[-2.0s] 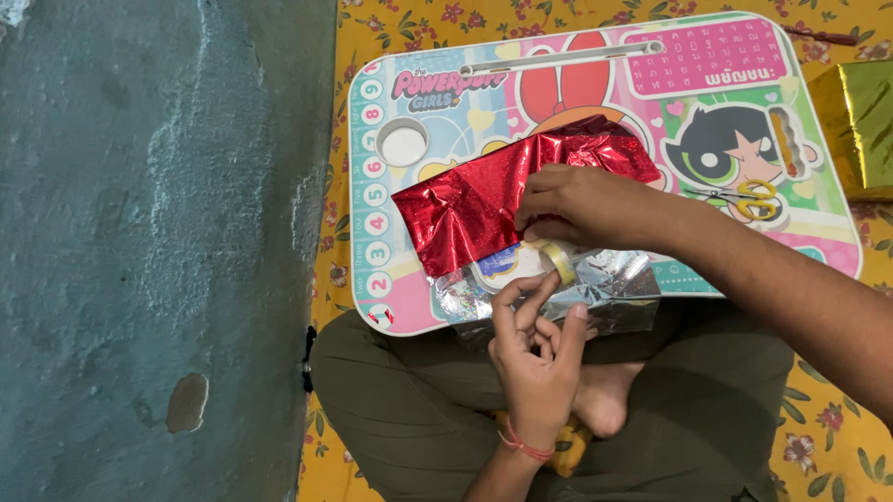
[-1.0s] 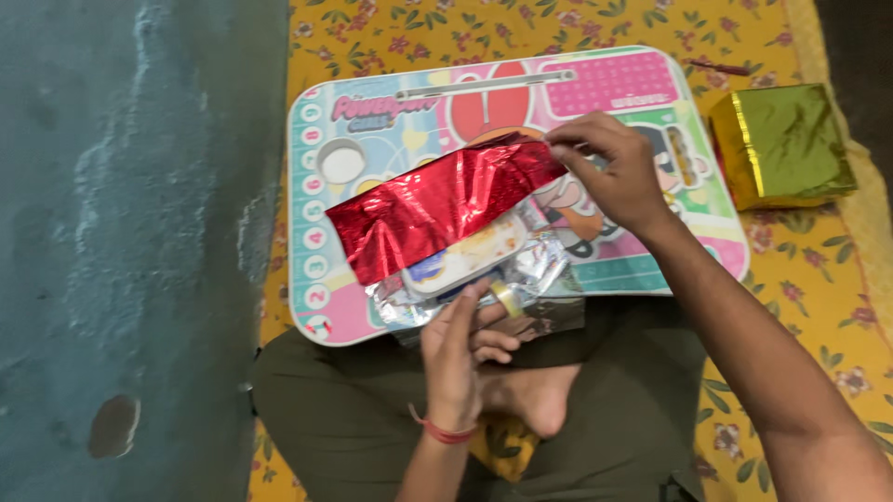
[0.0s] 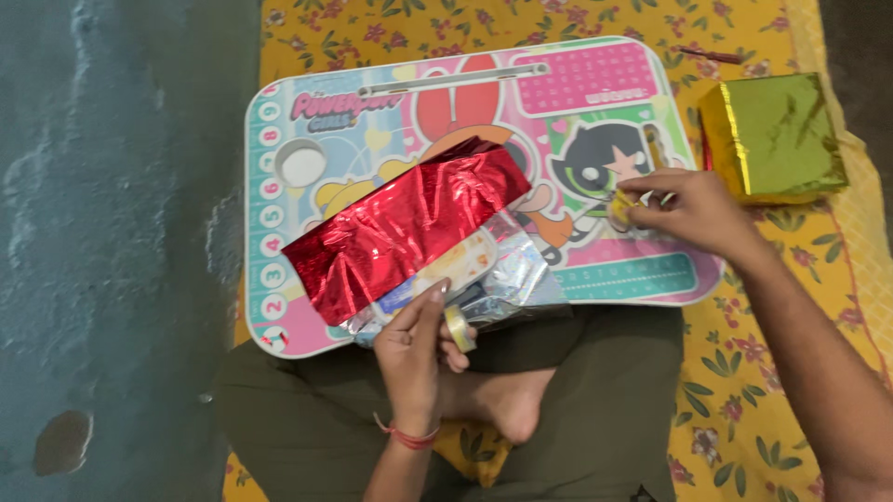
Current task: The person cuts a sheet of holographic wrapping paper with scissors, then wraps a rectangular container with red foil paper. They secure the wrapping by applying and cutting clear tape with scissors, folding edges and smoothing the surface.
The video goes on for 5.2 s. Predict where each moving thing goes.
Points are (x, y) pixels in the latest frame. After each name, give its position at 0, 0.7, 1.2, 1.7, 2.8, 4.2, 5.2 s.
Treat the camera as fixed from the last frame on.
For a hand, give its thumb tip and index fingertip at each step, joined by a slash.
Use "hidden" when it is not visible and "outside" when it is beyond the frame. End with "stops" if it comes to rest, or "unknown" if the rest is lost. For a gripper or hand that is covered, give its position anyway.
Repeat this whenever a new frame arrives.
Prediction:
small roll of clear tape: (459, 329) (487, 343) (494, 339) (497, 336) (496, 335) (409, 303) hidden
yellow-handled scissors: (624, 208) (534, 261) (516, 254) (514, 251) (513, 251) (523, 263) (480, 262)
red foil wrapping paper with silver backing: (421, 248) (435, 249) (435, 249) (435, 249) (435, 249) (435, 214) (444, 216)
left hand: (433, 299)/(448, 283) (467, 309)/(478, 293) (475, 308)/(488, 290) (478, 307)/(489, 293) (478, 303)/(493, 295) (426, 264)/(423, 274) (430, 268)/(429, 269)
right hand: (629, 217)/(621, 185) (545, 271)/(529, 267) (526, 255)/(514, 257) (523, 246)/(505, 254) (517, 251)/(528, 242) (539, 271)/(506, 256) (497, 292)/(463, 268)

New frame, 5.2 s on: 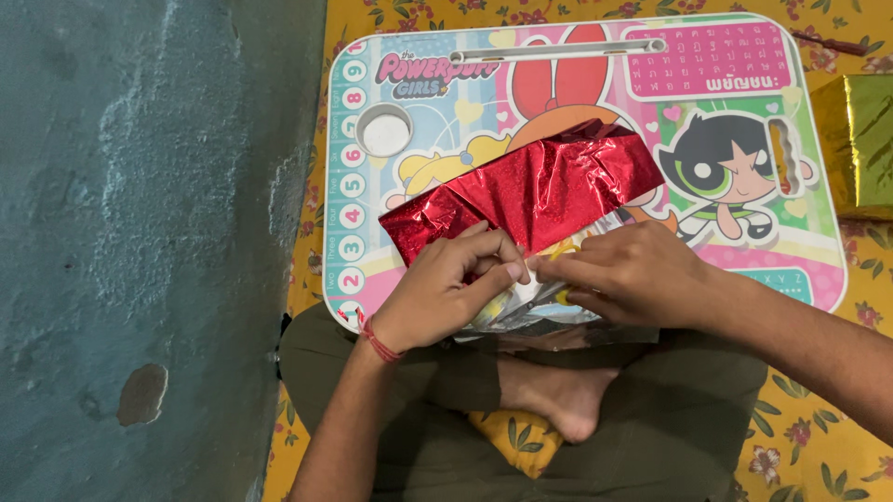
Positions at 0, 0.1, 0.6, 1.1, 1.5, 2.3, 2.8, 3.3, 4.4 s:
small roll of clear tape: hidden hidden (514, 356) (539, 373) (539, 390) (548, 392) (530, 350) (526, 348) (518, 346)
yellow-handled scissors: (561, 268) (561, 269) (585, 378) (578, 416) (581, 433) (592, 433) (552, 379) (545, 372) (541, 365)
left hand: (518, 274)/(513, 274) (516, 271)/(512, 274) (493, 319)/(508, 312) (503, 350)/(514, 326) (464, 360)/(457, 328) (483, 337)/(482, 291) (487, 284)/(487, 252) (488, 279)/(486, 260) (496, 299)/(429, 138)
right hand: (575, 301)/(542, 272) (578, 301)/(543, 276) (576, 382)/(599, 361) (549, 404)/(603, 401) (553, 421)/(602, 416) (566, 418)/(610, 410) (544, 382)/(567, 349) (542, 377)/(559, 340) (534, 374)/(549, 334)

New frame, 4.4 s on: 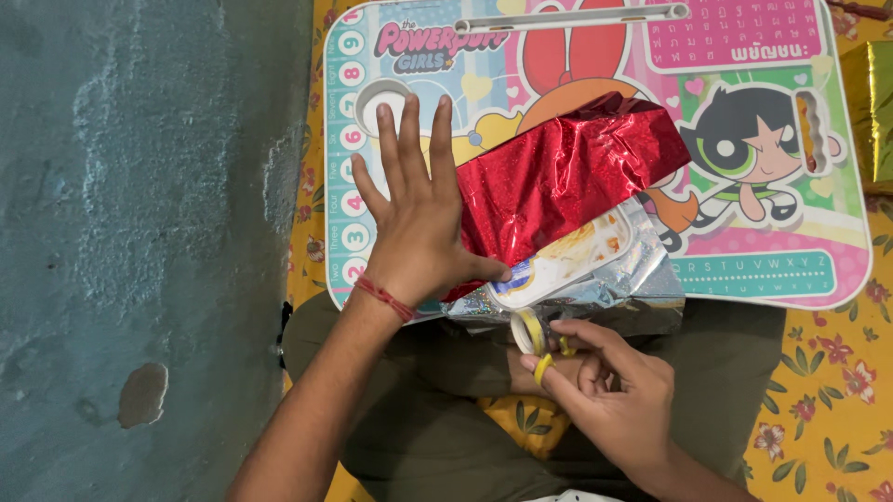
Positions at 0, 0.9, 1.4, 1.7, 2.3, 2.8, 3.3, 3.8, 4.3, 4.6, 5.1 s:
small roll of clear tape: (527, 332) (539, 323) (536, 325) (548, 335) (566, 346) (560, 337) (570, 359) (447, 377) (440, 391) (463, 357) (584, 306)
yellow-handled scissors: (551, 353) (564, 321) (618, 305) (621, 272) (603, 260) (581, 263) (578, 253) (552, 297) (531, 302) (551, 264) (638, 332)
red foil wrapping paper with silver backing: (554, 205) (554, 205) (554, 205) (554, 205) (554, 205) (554, 205) (554, 205) (538, 220) (529, 196) (522, 192) (522, 192)
left hand: (504, 283)/(435, 106) (541, 366)/(523, 334) (558, 349)/(532, 334) (569, 359)/(542, 349) (597, 368)/(567, 360) (587, 351)/(562, 342) (595, 379)/(568, 374) (477, 400)/(456, 390) (467, 413)/(451, 405) (493, 381)/(472, 370) (570, 345)/(580, 326)
right hand: (544, 361)/(561, 321) (573, 349)/(567, 299) (633, 335)/(617, 311) (640, 301)/(624, 284) (615, 282)/(607, 274) (600, 283)/(594, 285) (596, 277)/(583, 274) (578, 332)/(502, 259) (548, 299)/(509, 275) (520, 275)/(521, 244) (606, 334)/(633, 305)

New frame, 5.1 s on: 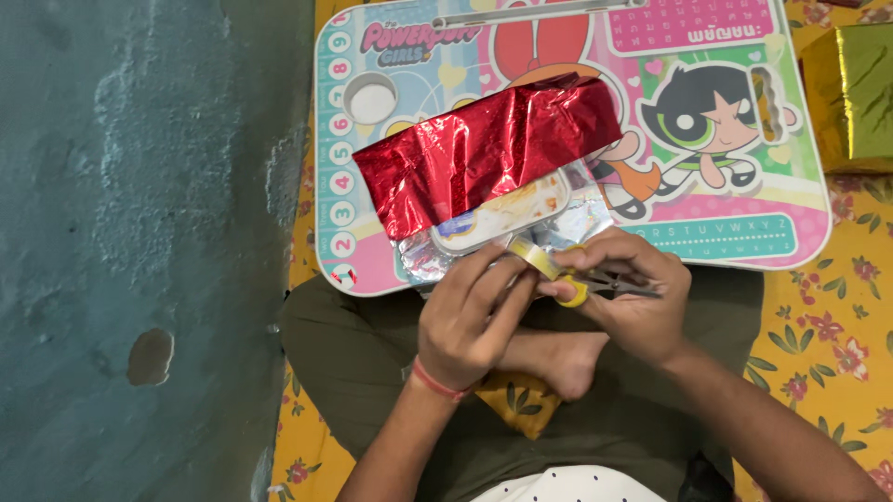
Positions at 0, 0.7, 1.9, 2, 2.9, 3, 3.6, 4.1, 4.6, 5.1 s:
small roll of clear tape: (534, 259) (552, 238) (555, 198) (554, 197) (556, 209) (558, 209) (561, 212) (561, 215) (549, 213) (545, 210)
yellow-handled scissors: (586, 283) (592, 264) (585, 179) (581, 177) (579, 179) (584, 177) (586, 184) (592, 191) (536, 161) (525, 176)
red foil wrapping paper with silver backing: (491, 176) (491, 176) (491, 175) (492, 176) (468, 180) stops
left hand: (523, 293)/(526, 271) (518, 207)/(512, 170) (519, 151)/(522, 134) (519, 170)/(517, 116) (548, 241)/(518, 182) (553, 245)/(521, 184) (573, 254)/(539, 213) (570, 237)/(547, 215) stops
right hand: (559, 287)/(581, 259) (564, 266)/(588, 240) (570, 205)/(585, 171) (568, 202)/(580, 167) (573, 197)/(577, 173) (574, 197)/(578, 173) (577, 206)/(569, 188) (597, 211)/(580, 184) (545, 179)/(541, 137) (542, 193)/(537, 155)

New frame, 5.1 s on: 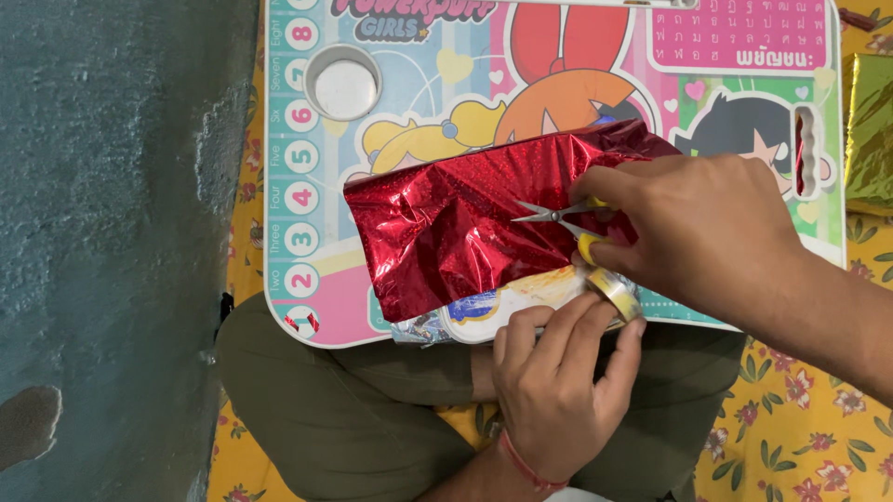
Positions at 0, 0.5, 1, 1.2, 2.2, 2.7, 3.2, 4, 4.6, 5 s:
small roll of clear tape: (613, 294) (615, 302) (616, 315) (622, 327) (619, 327) (618, 332) (599, 367) (522, 297) (528, 311) (482, 341)
yellow-handled scissors: (573, 223) (569, 222) (626, 238) (686, 276) (658, 281) (645, 282) (671, 304) (608, 311) (689, 303) (739, 228)
left hand: (635, 327)/(609, 302) (636, 331)/(604, 313) (642, 342)/(613, 325) (644, 352)/(613, 335) (641, 358)/(606, 336) (637, 361)/(605, 337) (608, 402)/(590, 372) (529, 323)/(516, 297) (536, 337)/(523, 312) (489, 370)/(483, 339)
right hand: (593, 250)/(593, 199) (593, 241)/(574, 203) (653, 272)/(616, 230) (721, 316)/(667, 290) (684, 317)/(638, 306) (669, 320)/(642, 314) (681, 336)/(632, 307) (630, 297)/(601, 295) (666, 320)/(671, 280) (736, 237)/(758, 222)

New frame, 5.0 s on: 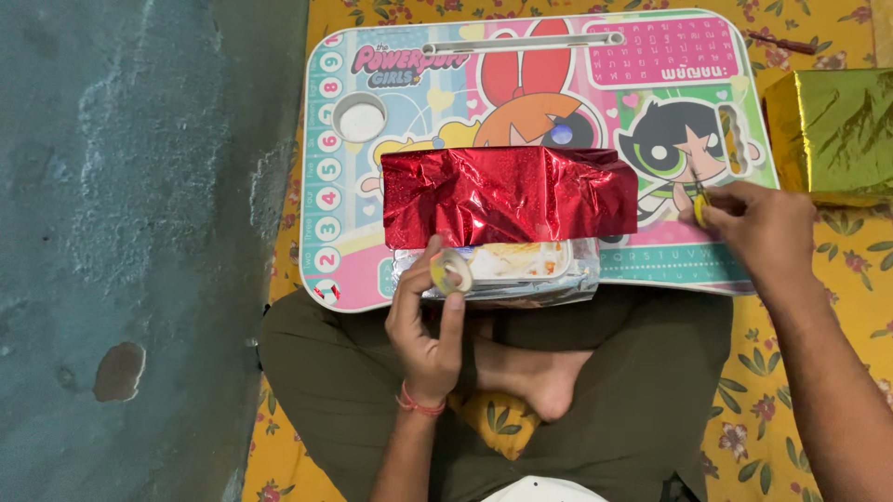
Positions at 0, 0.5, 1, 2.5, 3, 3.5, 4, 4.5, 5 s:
small roll of clear tape: (451, 272) (493, 297) (669, 146) (640, 134) stops
yellow-handled scissors: (699, 199) (676, 188) stops
red foil wrapping paper with silver backing: (505, 215) (505, 215) (505, 215) (513, 205) (522, 206) (521, 196) (524, 208) (507, 209) (465, 165)
rectangular plastic container: (505, 261) (505, 261) (505, 261) (493, 224) (512, 231) (521, 223) (528, 235) (493, 234) (456, 175)
left hand: (457, 291)/(451, 270) (502, 319)/(489, 305) (493, 333)/(475, 318) (418, 295)/(381, 278) (487, 142)/(475, 98) (479, 154)/(461, 124) (475, 200)/(441, 154) (451, 199)/(380, 150) (427, 142)/(388, 104)
right hand: (700, 208)/(716, 193) (663, 226)/(668, 192) (646, 166)/(696, 118) (530, 234)/(537, 198) (548, 223)/(574, 157) (585, 164)/(612, 115) (631, 186)/(642, 154) (663, 187)/(653, 162) (555, 246)/(554, 218)

